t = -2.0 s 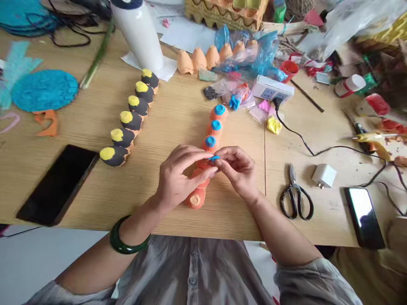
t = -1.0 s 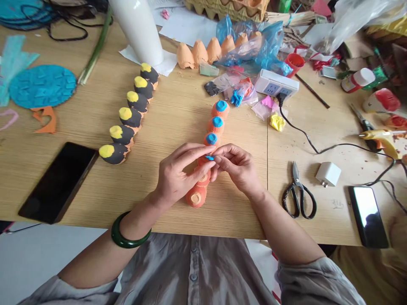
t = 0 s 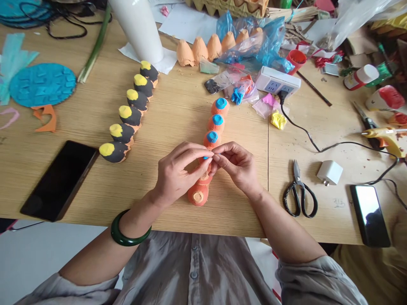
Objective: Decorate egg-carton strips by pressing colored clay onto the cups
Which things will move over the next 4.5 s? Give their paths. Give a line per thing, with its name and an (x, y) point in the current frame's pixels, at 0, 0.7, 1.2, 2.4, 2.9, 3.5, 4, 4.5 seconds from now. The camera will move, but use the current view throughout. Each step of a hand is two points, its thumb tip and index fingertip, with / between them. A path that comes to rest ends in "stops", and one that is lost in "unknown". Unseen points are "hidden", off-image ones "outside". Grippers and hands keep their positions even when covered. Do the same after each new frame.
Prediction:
small piece of blue clay: (208, 158) (220, 147) (222, 147) (222, 147) (222, 147) (225, 151) (204, 181) (199, 206)
left hand: (209, 156)/(214, 157) (185, 158)/(195, 146) (192, 164)/(195, 157) (202, 178)/(209, 175) (200, 179)/(212, 173) (201, 170)/(210, 159) (208, 183)/(207, 181) (194, 201)/(196, 216)
right hand: (213, 156)/(214, 155) (222, 143)/(221, 143) (224, 141)/(223, 143) (224, 141)/(223, 144) (224, 141)/(223, 144) (226, 141)/(216, 131) (216, 177)/(203, 165) (192, 213)/(188, 204)

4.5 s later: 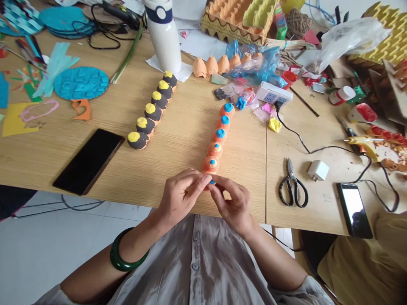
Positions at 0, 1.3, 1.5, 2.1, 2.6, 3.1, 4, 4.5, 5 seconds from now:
small piece of blue clay: (212, 182) (209, 188) (208, 191) (211, 182) (214, 185) (224, 178) (224, 173) (217, 162) (217, 143)
left hand: (209, 176)/(209, 191) (206, 190)/(215, 181) (205, 193)/(213, 188) (204, 186)/(211, 178) (207, 187)/(216, 179) (206, 181)/(210, 178) (204, 177)/(212, 166) (214, 164)/(223, 158) (214, 143)/(219, 142)
right hand: (206, 187)/(203, 180) (208, 187)/(209, 193) (208, 188)/(208, 196) (214, 185)/(212, 184) (212, 188)/(211, 189) (224, 177)/(221, 179) (225, 172)/(222, 175) (218, 158)/(215, 173) (222, 138)/(218, 147)

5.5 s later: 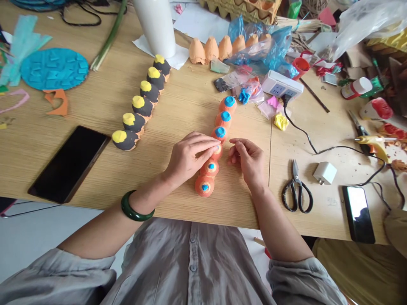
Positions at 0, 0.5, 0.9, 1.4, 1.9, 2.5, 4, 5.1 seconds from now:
orange egg-carton strip with blue clay tips: (217, 144) (217, 144) (217, 144) (217, 144) (217, 144) (217, 144) (220, 133) (224, 133)
small piece of blue clay: (216, 144) (215, 142) (214, 147) (212, 154) (230, 145) (226, 144) (224, 137) (224, 146)
left hand: (216, 146)/(222, 145) (212, 147)/(222, 138) (207, 157)/(214, 154) (212, 150)/(218, 146) (213, 159)/(220, 152) (210, 154)/(216, 149) (221, 129)/(227, 123) (229, 146)/(222, 119)
right hand: (234, 138)/(230, 142) (232, 138)/(228, 144) (232, 138)/(227, 145) (215, 160)/(211, 149) (227, 144)/(228, 145) (225, 141)/(223, 142) (240, 129)/(230, 129) (231, 137)/(227, 130)

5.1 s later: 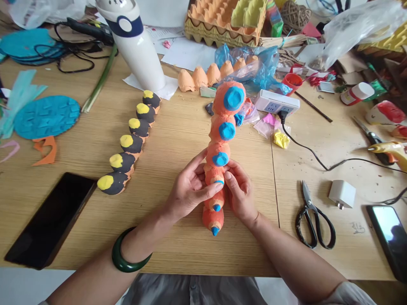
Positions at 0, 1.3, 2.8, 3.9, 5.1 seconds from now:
left hand: (223, 184)/(215, 149) (210, 176)/(220, 166) (219, 178)/(221, 167) (223, 186)/(221, 165) (219, 180)/(222, 163)

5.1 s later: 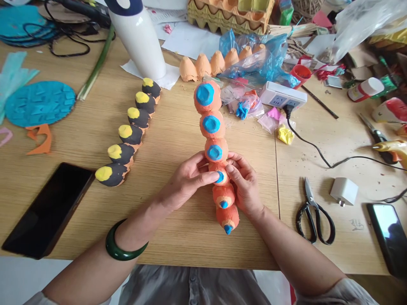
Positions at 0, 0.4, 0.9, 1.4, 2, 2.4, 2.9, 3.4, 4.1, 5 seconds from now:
left hand: (222, 174)/(225, 157) (224, 176)/(224, 157) (225, 179)/(224, 155) (223, 174)/(224, 161) (217, 170)/(221, 160) (225, 178)/(222, 158) (226, 181)/(221, 157) (224, 172)/(224, 154) (225, 174)/(219, 155) (228, 184)/(219, 156)

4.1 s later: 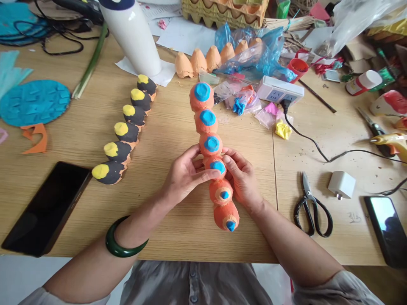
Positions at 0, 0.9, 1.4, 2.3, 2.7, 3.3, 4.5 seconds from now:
small piece of blue clay: (218, 167) (215, 169) (219, 168) (214, 168) (212, 169) (208, 168) (215, 173)
left hand: (221, 169)/(216, 150) (225, 179)/(216, 152) (226, 175)/(220, 149) (224, 177)/(216, 142) (220, 173)/(219, 142) (222, 168)/(226, 145) (219, 174)/(222, 143)
right hand: (224, 154)/(220, 151) (221, 157)/(219, 152) (224, 155)/(222, 151) (223, 159)/(225, 154) (221, 161)/(226, 154) (218, 164)/(226, 159) (223, 163)/(226, 154)

